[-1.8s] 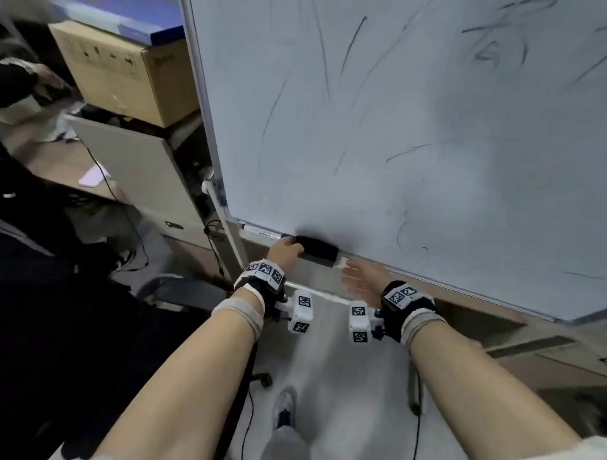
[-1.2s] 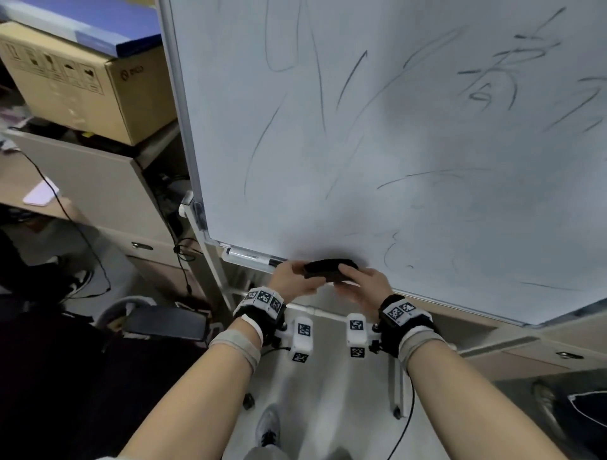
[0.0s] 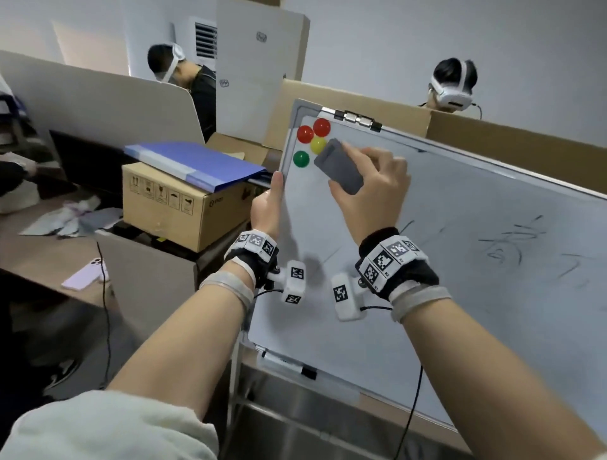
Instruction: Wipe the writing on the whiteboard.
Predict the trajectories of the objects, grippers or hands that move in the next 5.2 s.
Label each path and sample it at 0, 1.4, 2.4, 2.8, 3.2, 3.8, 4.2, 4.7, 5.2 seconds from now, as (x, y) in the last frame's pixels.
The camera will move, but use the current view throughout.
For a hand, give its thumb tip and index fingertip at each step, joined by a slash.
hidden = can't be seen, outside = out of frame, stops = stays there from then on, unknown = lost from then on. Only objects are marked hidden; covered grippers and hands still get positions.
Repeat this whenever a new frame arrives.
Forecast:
dark gray whiteboard eraser: (340, 166) (397, 168) (331, 235) (343, 256) (346, 234) (301, 308) (305, 307) (317, 301) (399, 225)
left hand: (277, 171)/(281, 205) (283, 175)/(276, 206) (264, 220)/(263, 246) (262, 228)/(269, 255) (257, 265)/(265, 269) (255, 277)/(256, 274) (255, 277)/(259, 276) (255, 278)/(262, 280) (268, 230)/(266, 231)
right hand: (336, 181)/(349, 146) (378, 180)/(410, 159) (326, 251)/(337, 224) (339, 270)/(349, 244) (341, 250)/(352, 221) (300, 326)/(302, 300) (305, 325)/(307, 300) (314, 318)/(320, 293) (394, 240)/(413, 213)

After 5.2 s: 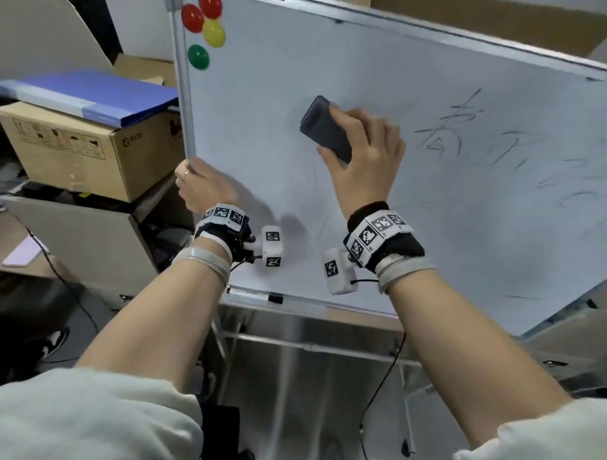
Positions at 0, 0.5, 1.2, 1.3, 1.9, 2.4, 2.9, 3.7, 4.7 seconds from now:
dark gray whiteboard eraser: (328, 129) (340, 132) (345, 156) (359, 144) (388, 123) (481, 105) (544, 135) (583, 157) outside
left hand: (188, 161)/(190, 163) (185, 166)/(191, 171) (231, 106)/(188, 85) (259, 73)/(220, 30) (339, 34)/(345, 6) (347, 35)/(347, 11) (452, 25)/(442, 19) (480, 42)/(471, 43) (592, 49)/(586, 59)
right hand: (326, 148)/(342, 110) (332, 153)/(351, 119) (339, 174)/(353, 139) (352, 164)/(369, 127) (375, 143)/(402, 112) (459, 113)/(497, 103) (527, 136)/(566, 132) (564, 152)/(602, 161) outside

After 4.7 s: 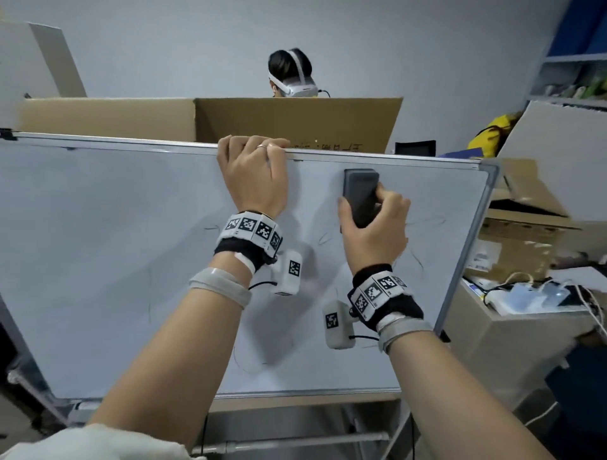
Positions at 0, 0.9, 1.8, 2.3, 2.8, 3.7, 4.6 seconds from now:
dark gray whiteboard eraser: (361, 196) (317, 184) (417, 216) (397, 221) (397, 228) (338, 243) (435, 262)
left hand: (266, 144)/(290, 147) (245, 144)/(279, 147) (310, 155)/(314, 153) (358, 162)/(358, 152) (352, 170)/(354, 151) (269, 173)/(270, 143) (360, 185)/(348, 151)
right hand: (343, 200)/(373, 194) (304, 195)/(332, 183) (399, 219)/(428, 217) (383, 231)/(409, 222) (383, 236)/(410, 226) (321, 251)/(347, 243) (421, 260)/(436, 265)

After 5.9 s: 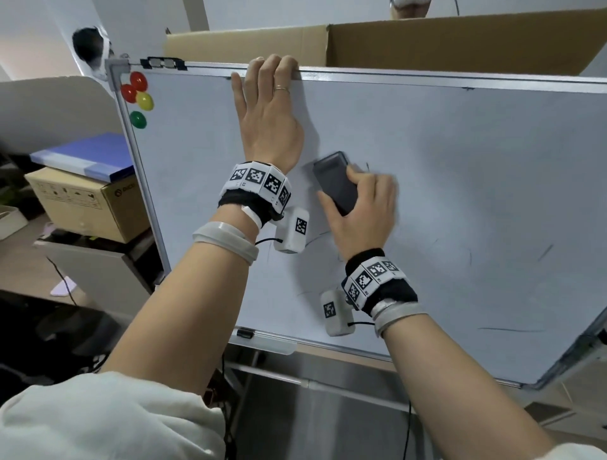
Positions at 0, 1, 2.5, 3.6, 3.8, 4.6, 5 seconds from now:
dark gray whiteboard eraser: (337, 182) (303, 189) (268, 270) (266, 275) (269, 297) (297, 258) (328, 269)
left hand: (274, 124)/(292, 68) (246, 142)/(255, 77) (245, 341)/(240, 344) (242, 341)/(241, 341) (238, 341)/(228, 319) (258, 326)/(238, 322) (286, 342)/(264, 333)
right hand: (323, 194)/(350, 179) (290, 199)/(316, 180) (266, 286)/(273, 263) (265, 293)/(271, 269) (270, 316)/(272, 290) (300, 271)/(301, 248) (330, 287)/(334, 260)

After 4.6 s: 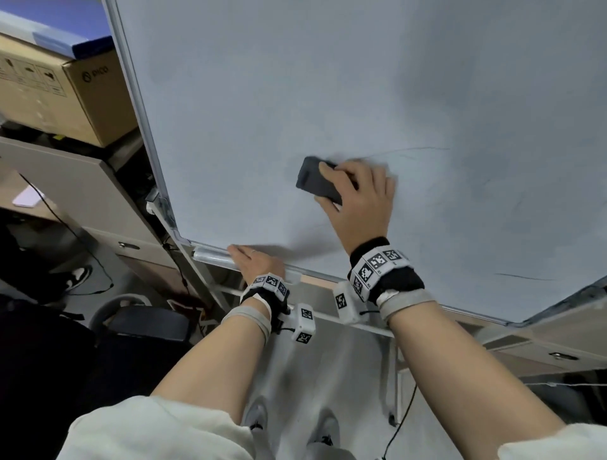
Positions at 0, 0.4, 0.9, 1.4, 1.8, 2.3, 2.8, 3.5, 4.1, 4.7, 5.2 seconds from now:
dark gray whiteboard eraser: (322, 180) (354, 196) (379, 153) (309, 241) (344, 207) (348, 273) (372, 241) (376, 265) (406, 260) (397, 162) (465, 145)
left hand: (263, 252)/(239, 247) (292, 270)/(268, 260) (291, 273)/(263, 258) (270, 267)/(265, 257) (282, 267)/(260, 254) (291, 268)/(262, 257) (300, 272)/(275, 257) (308, 277)/(282, 260) (349, 280)/(320, 266) (332, 251)/(322, 255) unknown
right hand: (322, 196)/(329, 168) (353, 216)/(363, 186) (375, 172)/(394, 143) (311, 261)/(313, 237) (343, 225)/(354, 204) (346, 292)/(354, 271) (371, 254)/(383, 238) (376, 283)/(384, 263) (405, 278)/(415, 253) (392, 184)/(408, 147) (460, 156)/(489, 125)

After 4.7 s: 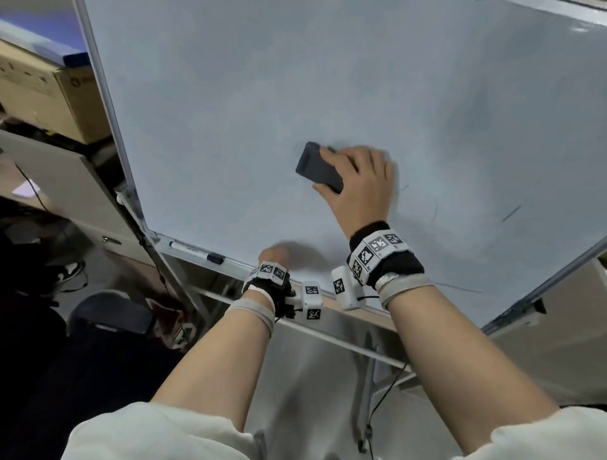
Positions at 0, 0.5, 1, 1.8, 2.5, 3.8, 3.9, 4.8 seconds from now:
dark gray whiteboard eraser: (321, 168) (374, 154) (392, 212) (382, 190) (494, 214) (373, 254) (360, 271) (424, 283)
right hand: (318, 188)/(328, 154) (371, 164)/(392, 138) (384, 229)/(404, 205) (369, 209)/(397, 192) (473, 230)/(506, 218) (369, 271)/(385, 248) (357, 290)/(367, 266) (421, 302)/(436, 280)

